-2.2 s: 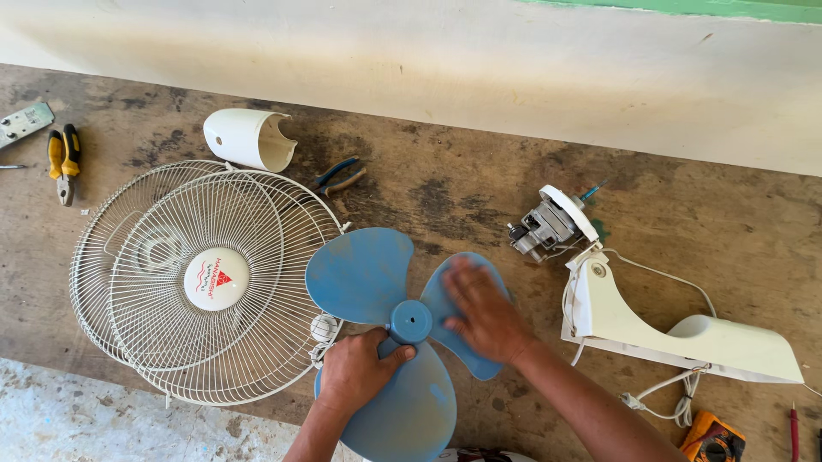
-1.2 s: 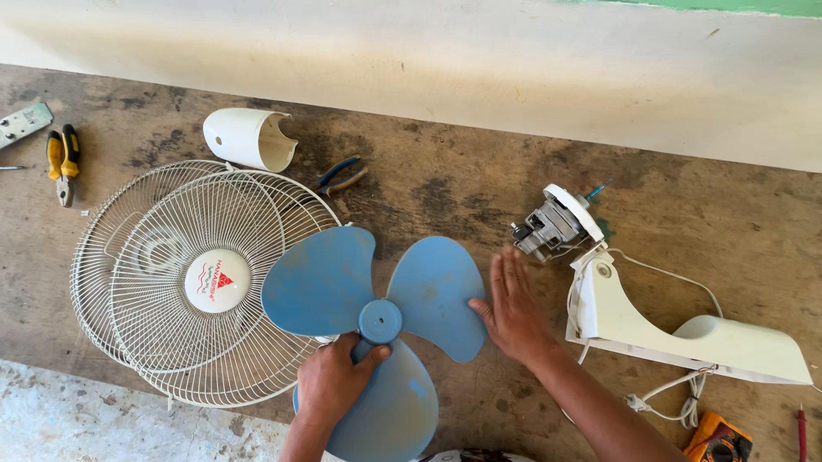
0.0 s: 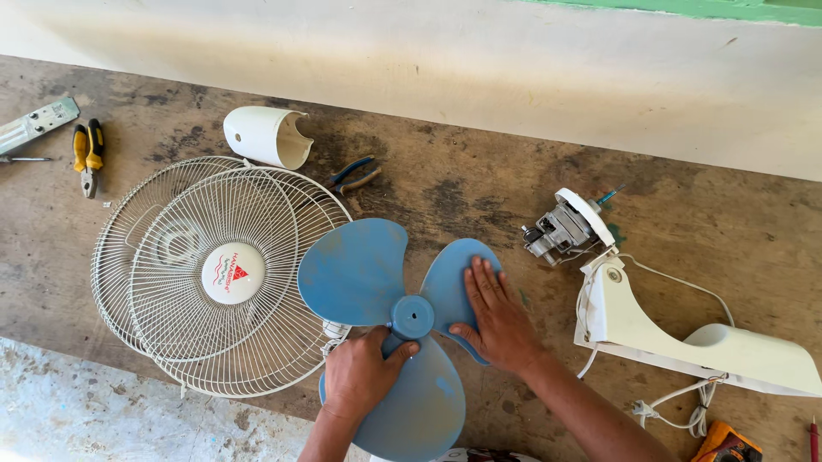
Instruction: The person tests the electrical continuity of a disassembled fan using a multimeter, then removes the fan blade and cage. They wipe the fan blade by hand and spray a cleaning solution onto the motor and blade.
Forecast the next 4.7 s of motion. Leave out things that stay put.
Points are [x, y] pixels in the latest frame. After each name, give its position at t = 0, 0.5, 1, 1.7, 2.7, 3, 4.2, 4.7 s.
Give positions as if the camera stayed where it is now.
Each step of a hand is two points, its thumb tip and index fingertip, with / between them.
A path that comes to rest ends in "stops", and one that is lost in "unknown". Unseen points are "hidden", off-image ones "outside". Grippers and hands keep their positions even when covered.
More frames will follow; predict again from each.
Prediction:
blue three-bladed fan propeller: [414, 317] [416, 318] [415, 315] [407, 311] [414, 313] [414, 314] [425, 327] [443, 333]
left hand: [416, 347]/[389, 343] [417, 348]/[392, 339] [415, 348]/[389, 339] [413, 342]/[384, 340] [419, 344]/[390, 340] [418, 344]/[391, 336] [425, 360]/[399, 353] [435, 363]/[409, 351]
right hand: [447, 335]/[461, 275] [434, 347]/[430, 282] [434, 357]/[432, 289] [448, 340]/[459, 278] [457, 318]/[455, 276] [458, 323]/[454, 281] [464, 317]/[470, 267] [466, 323]/[448, 301]

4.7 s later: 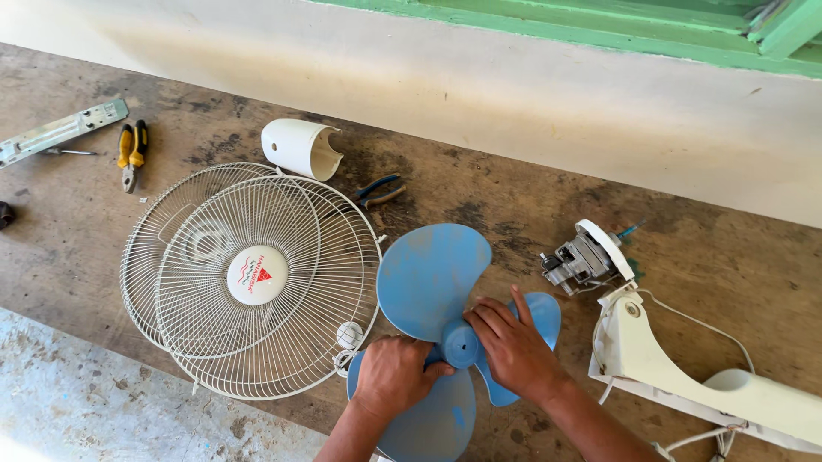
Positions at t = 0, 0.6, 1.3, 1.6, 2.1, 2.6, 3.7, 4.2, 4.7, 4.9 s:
blue three-bladed fan propeller: [461, 345] [468, 349] [473, 375] [475, 297] [440, 326] [444, 322] [436, 303] [435, 298] [460, 298] [464, 294]
fan motor with white stand: [654, 359] [654, 359] [654, 359] [654, 359] [654, 359] [654, 359] [654, 359] [654, 359] [672, 341] [676, 346]
left hand: [451, 374]/[426, 359] [449, 372]/[437, 341] [450, 379]/[441, 351] [460, 380]/[446, 361] [446, 342]/[431, 332] [447, 338]/[426, 325] [435, 322]/[412, 316] [429, 316]/[408, 307] [454, 354]/[448, 320] [473, 339]/[470, 313]
right hand: [484, 338]/[468, 315] [491, 356]/[480, 316] [522, 295]/[528, 271] [570, 281]/[573, 272] [539, 325]/[537, 315] [471, 341]/[481, 296] [458, 361]/[468, 299] [610, 289]/[653, 274] [598, 343]/[678, 335] [600, 351]/[680, 327]

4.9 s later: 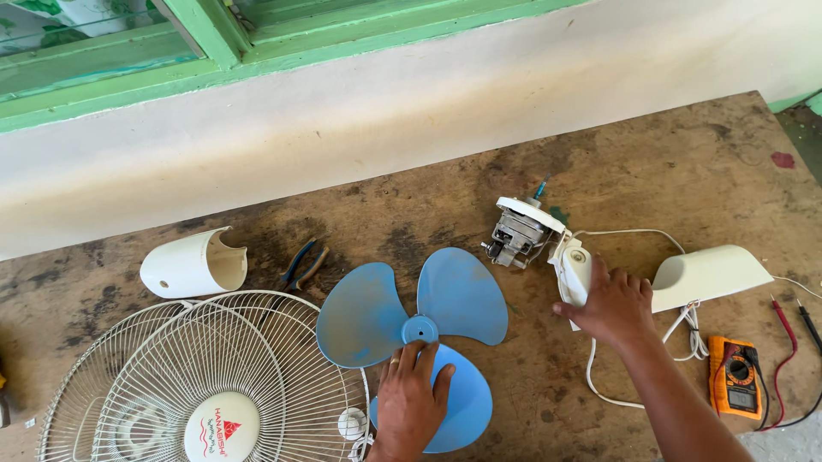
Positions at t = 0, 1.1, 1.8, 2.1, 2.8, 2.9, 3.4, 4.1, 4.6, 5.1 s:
fan motor with white stand: [608, 285] [629, 287] [611, 302] [597, 322] [590, 336] [589, 337] [600, 322] [599, 320] [596, 328] [583, 325]
left hand: [450, 371]/[433, 346] [490, 305]/[474, 270] [472, 292]/[481, 297] [474, 321]/[477, 324] [466, 340]/[470, 346] [465, 337]/[468, 346] [460, 322]/[472, 333] [466, 328]/[474, 331] [459, 328]/[465, 328] [452, 327]/[459, 327]
right hand: [554, 308]/[598, 253] [613, 297]/[614, 246] [607, 331]/[596, 268] [590, 355]/[580, 284] [583, 369]/[568, 302] [584, 368]/[567, 299] [592, 357]/[577, 286] [596, 354]/[580, 286] [582, 364]/[572, 295] [570, 358]/[559, 292]

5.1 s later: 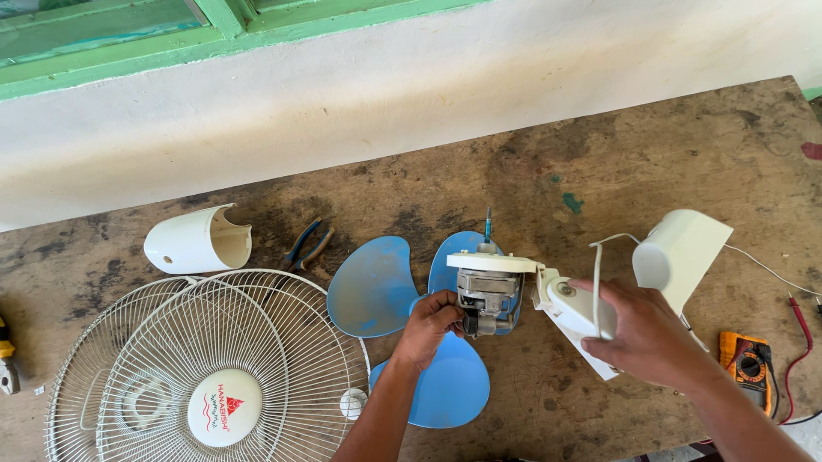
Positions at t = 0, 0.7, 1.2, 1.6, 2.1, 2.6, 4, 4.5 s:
fan motor with white stand: [593, 314] [586, 292] [583, 286] [591, 288] stops
orange multimeter: [748, 372] [748, 372] [748, 372] [748, 372] [749, 377] [582, 429] [514, 368] [514, 368]
red test probe: [801, 320] [801, 320] [801, 320] [801, 320] [801, 320] [801, 320] [766, 322] hidden
black test probe: outside outside outside outside outside outside [761, 325] [551, 317]
left hand: [458, 312]/[465, 312] [463, 309]/[462, 308] [468, 312]/[464, 311] [469, 309]/[464, 308] [469, 308]/[463, 305] [466, 311]/[462, 308] [465, 316]/[458, 312] [477, 344]/[475, 329]
right hand: [579, 347]/[571, 280] [579, 321]/[561, 258] [562, 315]/[582, 263] [615, 394]/[616, 385] [718, 371]/[775, 371] [575, 442]/[588, 393] [760, 334]/[777, 349] [577, 349]/[573, 320]

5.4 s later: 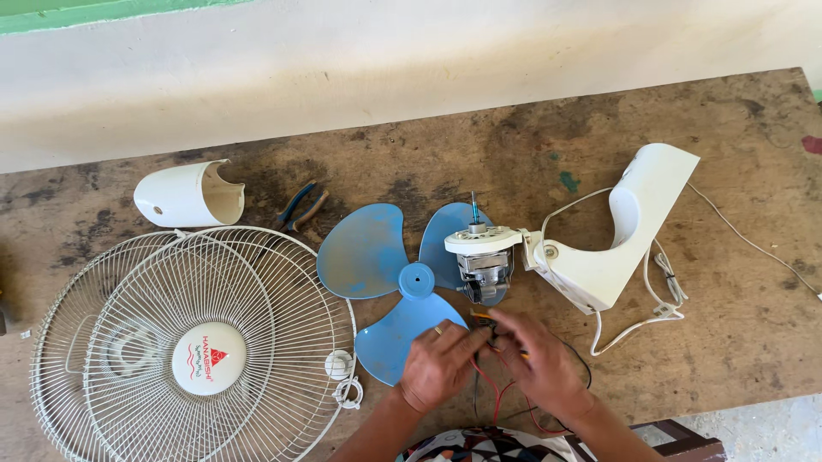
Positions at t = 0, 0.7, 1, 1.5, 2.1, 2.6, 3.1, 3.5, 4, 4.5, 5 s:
red test probe: hidden [465, 361] [435, 315] [449, 299] [449, 294] [450, 295] [454, 292] [475, 301] [464, 303] [472, 311] [473, 309]
black test probe: hidden [520, 341] [568, 305] [519, 301] [505, 295] [504, 294] [502, 293] [501, 294] [503, 294] [508, 292] [511, 293]
left hand: [475, 355]/[485, 330] [472, 353]/[475, 330] [440, 331]/[436, 319] [457, 299]/[454, 290] [457, 294]/[454, 286] [458, 296]/[455, 287] [460, 294]/[458, 284] [464, 293]/[466, 284] stops
right hand: [499, 344]/[490, 319] [515, 340]/[508, 320] [549, 303]/[553, 295] [506, 299]/[509, 291] [490, 292]/[499, 286] stops

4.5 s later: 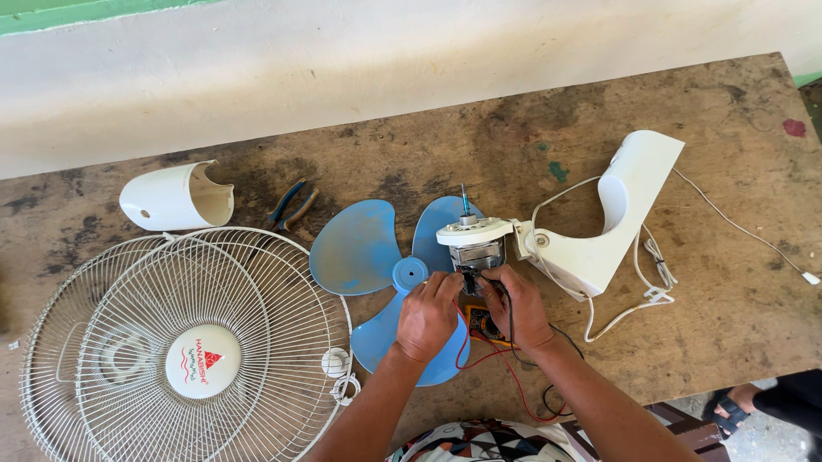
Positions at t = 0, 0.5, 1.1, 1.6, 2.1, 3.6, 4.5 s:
red test probe: [459, 304] [460, 302] [475, 300] [512, 344] [600, 334] [600, 334] hidden
black test probe: [495, 284] [498, 285] [497, 289] [532, 323] [631, 346] [631, 346] hidden
teal spray bottle with white trigger: hidden hidden hidden outside outside [815, 302] [511, 360]
left hand: [452, 292]/[456, 279] [454, 290]/[457, 277] [458, 294]/[464, 283] [481, 321]/[486, 302] [450, 329]/[443, 312] [407, 338]/[388, 325] [404, 329]/[383, 310]
right hand: [482, 283]/[488, 277] [482, 283]/[488, 276] [483, 284]/[490, 276] [500, 323]/[493, 292] [553, 323]/[552, 306] [803, 262]/[806, 238] [511, 308]/[502, 280]

